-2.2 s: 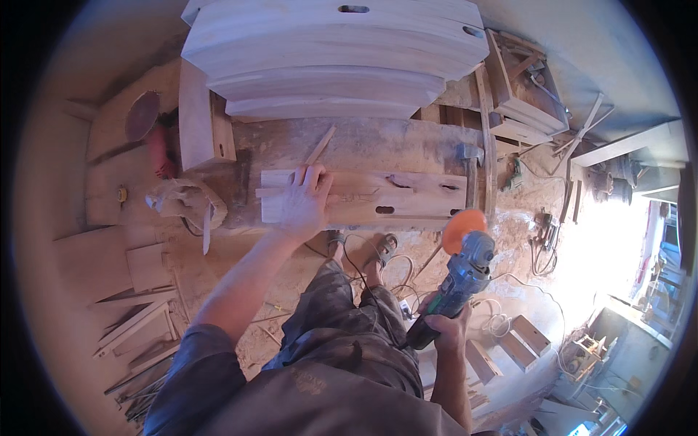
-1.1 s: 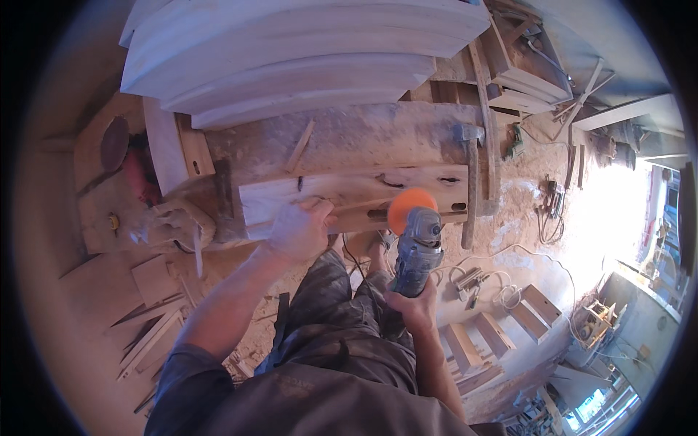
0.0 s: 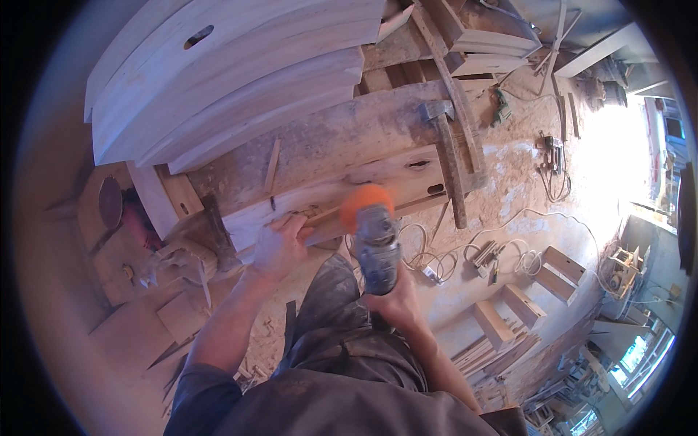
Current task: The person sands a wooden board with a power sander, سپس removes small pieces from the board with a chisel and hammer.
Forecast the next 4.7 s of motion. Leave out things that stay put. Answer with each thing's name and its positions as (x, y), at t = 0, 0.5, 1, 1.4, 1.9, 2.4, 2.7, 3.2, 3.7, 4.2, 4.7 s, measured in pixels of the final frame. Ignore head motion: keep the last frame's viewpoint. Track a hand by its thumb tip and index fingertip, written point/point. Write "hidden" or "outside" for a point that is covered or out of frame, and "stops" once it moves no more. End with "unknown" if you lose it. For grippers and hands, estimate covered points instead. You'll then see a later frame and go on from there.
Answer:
angle grinder with orange sanding disc: (377, 246) (392, 241) (418, 249) (405, 243) (396, 240) (404, 240) (429, 241) (410, 244) (449, 260) (454, 264) (457, 258)
long thin wooden strip: (310, 226) (312, 224) (307, 226) (304, 225) (304, 225) (305, 224) (305, 223) (309, 222) (283, 212) (285, 192) (291, 195)
left hand: (307, 231)/(305, 223) (310, 230)/(305, 225) (311, 231)/(308, 225) (312, 233)/(310, 224) (311, 234)/(310, 225) (312, 233)/(310, 225) (314, 231)/(310, 224) (312, 228)/(309, 222) (284, 222)/(284, 206) (284, 195)/(294, 188) (288, 203)/(285, 189)
right hand: (367, 296)/(381, 265) (373, 290)/(387, 261) (396, 284)/(413, 264) (388, 276)/(408, 254) (380, 277)/(403, 249) (387, 274)/(408, 248) (403, 270)/(422, 251) (392, 274)/(413, 252) (425, 280)/(441, 263) (432, 287)/(445, 272) (431, 284)/(446, 264)

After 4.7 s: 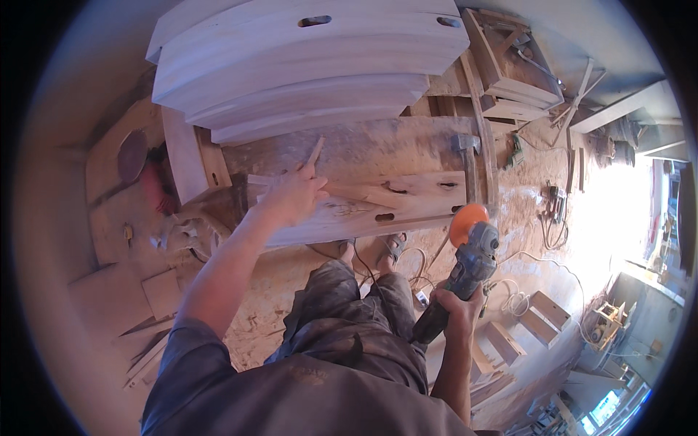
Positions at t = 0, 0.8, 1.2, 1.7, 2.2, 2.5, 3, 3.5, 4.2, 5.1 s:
angle grinder with orange sanding disc: (467, 270) (270, 285) (146, 303) (150, 235) (151, 226) stops
hatchet-style hammer with wooden handle: (471, 177) (471, 177) (471, 177) (471, 177) (471, 177) (471, 177) (466, 182) (465, 180) (447, 232) (483, 223)
long thin wooden strip: (327, 189) (316, 188) (310, 188) (310, 188) (310, 188) (310, 188) (320, 187) (310, 180) (311, 225) (281, 220)
left hand: (320, 196)/(319, 183) (295, 282)/(312, 258) (165, 284)/(176, 268) (171, 225)/(167, 232) (166, 224)/(153, 223) (137, 226)/(133, 222) (346, 200)/(348, 192) (348, 191)/(345, 188) (345, 217)/(339, 220) (336, 221)/(330, 210)
right hand: (441, 291)/(455, 276) (305, 301)/(288, 257) (221, 308)/(208, 267) (296, 294)/(305, 271) (338, 283)/(349, 265) (422, 267)/(429, 254) (460, 235)/(470, 221) (464, 233)/(467, 225) (413, 270)/(419, 269) (463, 237)/(463, 237)

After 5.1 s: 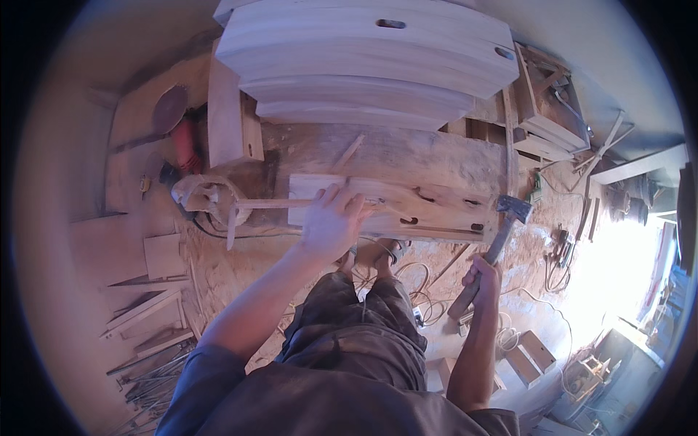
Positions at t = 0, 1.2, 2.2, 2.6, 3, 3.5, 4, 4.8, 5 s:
hatchet-style hammer with wooden handle: (497, 246) (476, 249) stops
long thin wooden strip: (308, 204) (342, 242) (316, 168) stops
small wooden wedge piece: hidden hidden (262, 240) (194, 168) (198, 166) (242, 167) hidden hidden hidden
flat wooden glue spreader stick: (231, 225) (231, 225) (235, 219) (237, 216) (255, 205) (381, 222) (451, 221) (453, 206) (449, 210)
left hand: (365, 214)/(362, 202) (384, 253)/(381, 248) (242, 242)/(244, 226) (193, 173)/(194, 162) (197, 172)/(197, 161) (242, 176)/(240, 163) (325, 191)/(331, 166) stops
right hand: (476, 257)/(475, 256) (425, 259)/(420, 271) (285, 249)/(280, 231) (242, 221)/(231, 214) (266, 197)/(266, 191) (409, 230)/(407, 218) (476, 229)/(484, 229) (462, 197)/(470, 205) (459, 205)/(466, 211)

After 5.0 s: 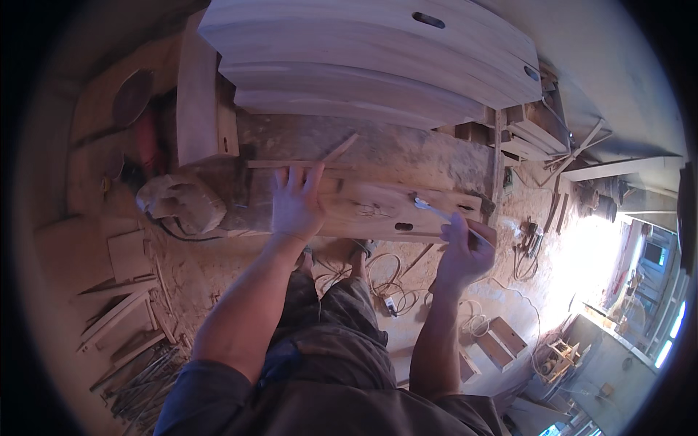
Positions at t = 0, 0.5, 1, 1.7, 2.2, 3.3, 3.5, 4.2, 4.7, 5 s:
hatchet-style hammer with wooden handle: (460, 251) (460, 251) (460, 251) (460, 251) (460, 251) (460, 251) (460, 251) (481, 273) (425, 245) (426, 247)
small wooden wedge piece: hidden hidden hidden hidden (277, 252) (424, 201) (422, 200) (418, 199) stops
flat wooden glue spreader stick: (449, 219) (452, 219) (449, 221) (245, 231) (211, 209) hidden hidden hidden hidden hidden
left hand: (312, 192)/(320, 164) (315, 190)/(321, 163) (315, 190)/(322, 164) (303, 254)/(298, 232) (273, 256)/(267, 236) (401, 207)/(406, 209) (395, 210)/(401, 210) (395, 197)/(394, 188) (402, 200)/(400, 197) (402, 202)/(401, 198)
right hand: (459, 215)/(465, 221) (483, 221)/(479, 226) (478, 225)/(476, 229) (252, 246)/(255, 220) (294, 256)/(291, 240) (453, 279)/(457, 272) (448, 272)/(455, 265) (449, 291)/(454, 290) (406, 258)/(414, 259) (405, 256)/(414, 255)

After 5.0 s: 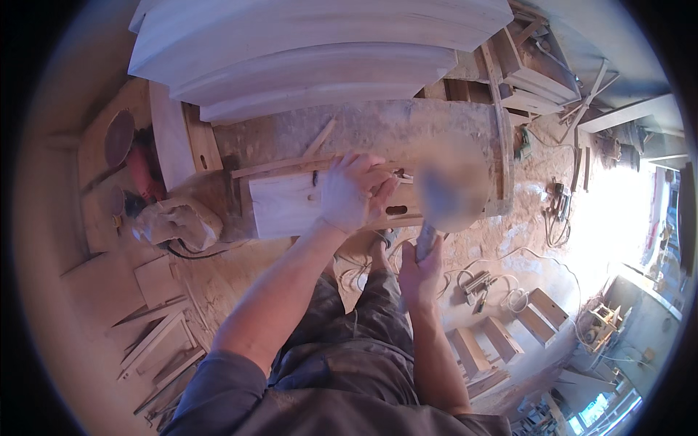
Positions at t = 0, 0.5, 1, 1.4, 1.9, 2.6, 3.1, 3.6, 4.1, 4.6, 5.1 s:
hatchet-style hammer with wooden handle: (429, 231) (429, 255) (358, 245) (331, 240) (404, 219) (461, 224) (429, 217) (438, 222) (431, 213) (469, 239) (486, 227)
left hand: (391, 186)/(389, 182) (312, 169)/(309, 168) (310, 167)/(306, 173) (311, 168)/(306, 175) (316, 167)/(311, 172) (386, 182)/(375, 167) (385, 185)/(374, 164) (386, 183)/(372, 162) (382, 183)/(370, 163) (385, 184)/(370, 163) (384, 185)/(365, 166)
right hand: (408, 244)/(419, 242) (402, 276)/(414, 267) (356, 260)/(373, 255) (350, 260)/(368, 238) (390, 247)/(403, 229) (448, 243)/(452, 243) (421, 238)/(432, 235) (420, 239)/(432, 237) (420, 233)/(432, 228) (452, 251)/(457, 254) (473, 224)/(474, 228)

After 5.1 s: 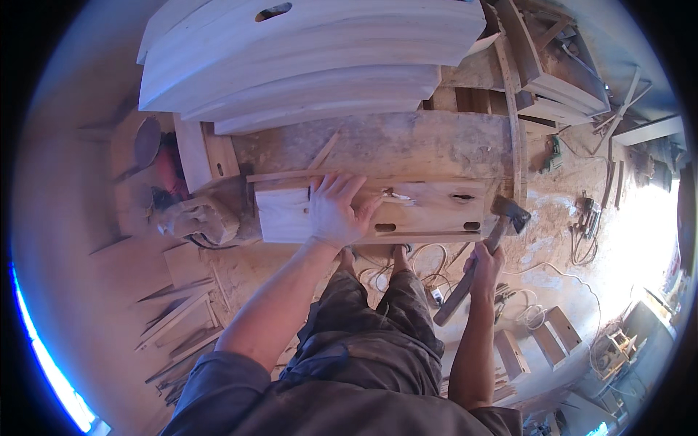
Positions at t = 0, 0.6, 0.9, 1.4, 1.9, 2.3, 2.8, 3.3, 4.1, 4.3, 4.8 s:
hatchet-style hammer with wooden handle: (491, 246) (466, 265) (446, 264) (435, 268) (430, 259) (430, 253) (423, 231) (423, 240) (486, 244) (489, 243) (493, 243)
small wooden wedge piece: (398, 197) (398, 197) (398, 197) (398, 197) (403, 199) (408, 200) (407, 202) (411, 200) (412, 200) (410, 201) (422, 203)
left hand: (378, 199)/(362, 179) (377, 202)/(367, 181) (378, 210)/(383, 198) (359, 209)/(365, 198) (378, 208)/(386, 197) (381, 207)/(385, 200) (383, 207)/(387, 200) (383, 209)/(389, 202) (381, 204)/(383, 197) (376, 200)/(378, 195) (323, 163)/(317, 156)
right hand: (478, 241)/(479, 245) (447, 272)/(456, 271) (426, 281)/(436, 280) (416, 276)/(427, 277) (412, 274)/(424, 273) (405, 254)/(422, 249) (403, 248)/(420, 244) (403, 251)/(420, 246) (476, 237)/(478, 234) (478, 237)/(482, 232) (479, 235)/(492, 232)

